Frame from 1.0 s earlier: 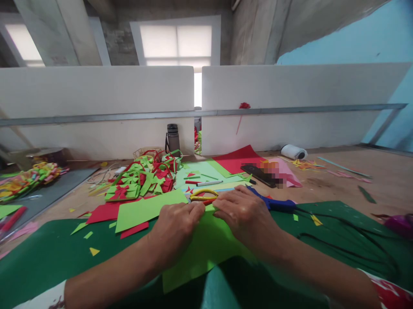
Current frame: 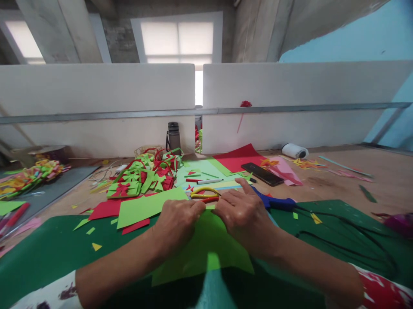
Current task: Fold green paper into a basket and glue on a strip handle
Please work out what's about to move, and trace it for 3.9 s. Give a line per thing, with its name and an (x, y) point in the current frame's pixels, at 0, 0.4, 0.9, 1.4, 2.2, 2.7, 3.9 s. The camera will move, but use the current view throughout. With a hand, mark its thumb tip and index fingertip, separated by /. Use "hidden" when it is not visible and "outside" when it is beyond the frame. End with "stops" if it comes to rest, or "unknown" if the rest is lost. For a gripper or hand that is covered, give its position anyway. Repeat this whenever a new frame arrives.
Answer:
creased green paper sheet: (206, 245) (203, 244) (204, 265) (207, 281) (210, 290) (205, 301) (215, 301)
left hand: (192, 210)/(199, 215) (186, 205)/(189, 212) (192, 215)/(186, 224) (193, 229)/(189, 238) (195, 237)/(193, 242) (202, 245)/(195, 253) (201, 245)/(206, 239)
right hand: (219, 201)/(220, 215) (218, 200)/(217, 209) (226, 213)/(226, 223) (230, 219)/(232, 231) (230, 232)/(223, 239) (223, 240)/(231, 251) (220, 237)/(222, 248)

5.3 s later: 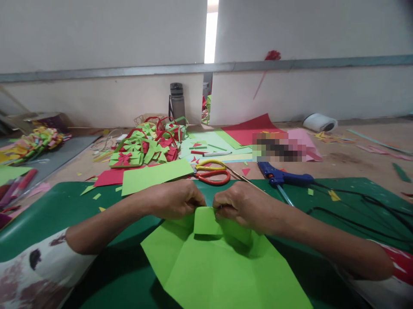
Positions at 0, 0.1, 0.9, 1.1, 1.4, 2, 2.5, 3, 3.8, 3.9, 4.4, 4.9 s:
creased green paper sheet: (216, 264) (216, 265) (213, 268) (210, 271) (213, 269) (211, 271) (212, 271) (221, 272) (220, 247) (218, 244) (211, 239) (219, 260)
left hand: (189, 210)/(208, 224) (188, 212)/(209, 226) (187, 213)/(184, 218) (188, 213)/(184, 217) (186, 213)/(184, 219) (201, 218)/(191, 225) (193, 213)/(188, 216) (195, 211)/(189, 214) (189, 204)/(178, 208) (188, 202)/(177, 206) (190, 204)/(179, 209) (207, 207)/(209, 211)
right hand: (225, 211)/(226, 221) (226, 212)/(228, 222) (211, 218)/(222, 224) (207, 217)/(219, 225) (210, 219)/(224, 225) (214, 219)/(227, 222) (217, 216)/(227, 220) (210, 212)/(213, 221) (225, 201)/(223, 210) (226, 200)/(225, 209) (233, 198)/(224, 205) (219, 208)/(229, 218)

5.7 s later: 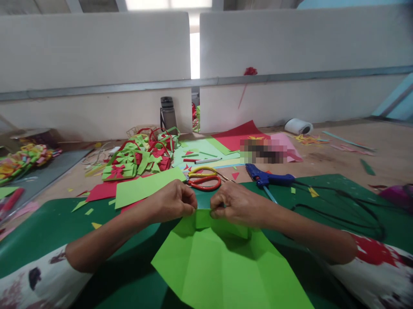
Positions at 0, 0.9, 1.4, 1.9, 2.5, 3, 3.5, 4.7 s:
creased green paper sheet: (219, 262) (223, 263) (209, 250) (202, 244) (202, 238) (191, 193) (198, 206) (201, 195)
left hand: (192, 214)/(194, 217) (194, 209)/(197, 217) (183, 208)/(181, 214) (179, 207)/(177, 213) (196, 196)/(201, 201) (201, 186)/(208, 196) (206, 202)/(212, 214) (200, 230)/(195, 234)
right hand: (220, 214)/(225, 223) (208, 209)/(206, 217) (220, 204)/(218, 211) (227, 198)/(221, 208) (213, 191)/(211, 198) (216, 172)/(210, 171) (217, 195)/(195, 180) (216, 207)/(220, 210)

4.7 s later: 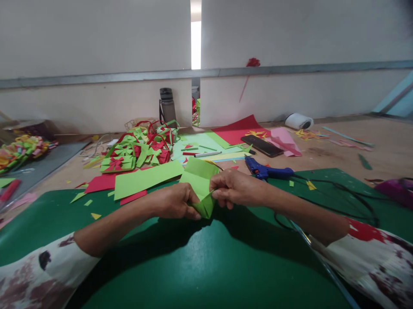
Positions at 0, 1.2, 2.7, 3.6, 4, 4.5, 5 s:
creased green paper sheet: (201, 186) (205, 188) (198, 193) (201, 194) stops
left hand: (200, 220)/(194, 224) (180, 202)/(183, 214) (190, 187)/(191, 195) (190, 213)/(199, 216) stops
right hand: (215, 198)/(219, 201) (213, 220)/(219, 225) (212, 227)/(219, 229) (224, 229)/(222, 234) (223, 230)/(225, 238) (223, 228)/(224, 233) (218, 233)/(224, 236)

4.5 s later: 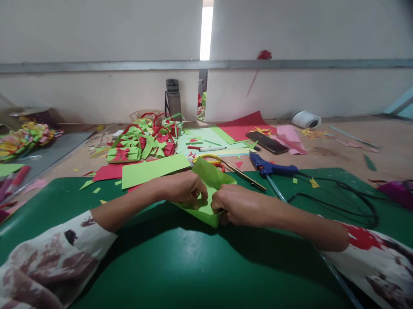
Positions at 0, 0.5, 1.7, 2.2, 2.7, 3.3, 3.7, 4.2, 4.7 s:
creased green paper sheet: (210, 189) (209, 189) (207, 178) (199, 181) stops
left hand: (195, 207)/(203, 207) (195, 205)/(205, 206) (202, 200)/(216, 178) (186, 199)/(188, 205) (199, 211)/(198, 218) (199, 214)/(195, 219) (198, 215)/(195, 219) (195, 214)/(195, 219) (194, 205)/(199, 211)
right hand: (228, 219)/(228, 224) (223, 223)/(228, 226) (213, 199)/(216, 205) (225, 197)/(224, 204) (220, 203)/(220, 207) (221, 203)/(219, 210) (224, 204)/(219, 210) (225, 206)/(222, 211) (229, 197)/(229, 203)

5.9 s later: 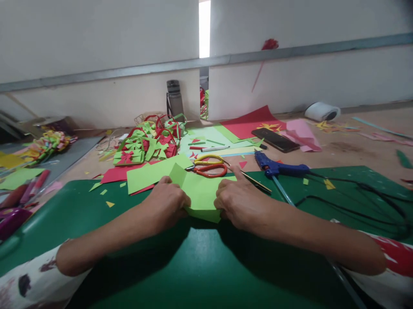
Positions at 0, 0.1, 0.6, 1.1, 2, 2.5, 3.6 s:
creased green paper sheet: (201, 194) (201, 194) (200, 189) (197, 186) (200, 188) (203, 184) (206, 181)
left hand: (183, 212)/(181, 217) (182, 209)/(180, 217) (184, 208)/(182, 218) (181, 213)/(187, 221) (192, 206)/(181, 219) (193, 203)/(193, 213) (197, 205)/(195, 213)
right hand: (226, 212)/(229, 218) (228, 208)/(228, 216) (217, 223)/(218, 213) (215, 208)/(213, 217) (214, 208)/(212, 209) (222, 203)/(224, 215) (217, 203)/(217, 211)

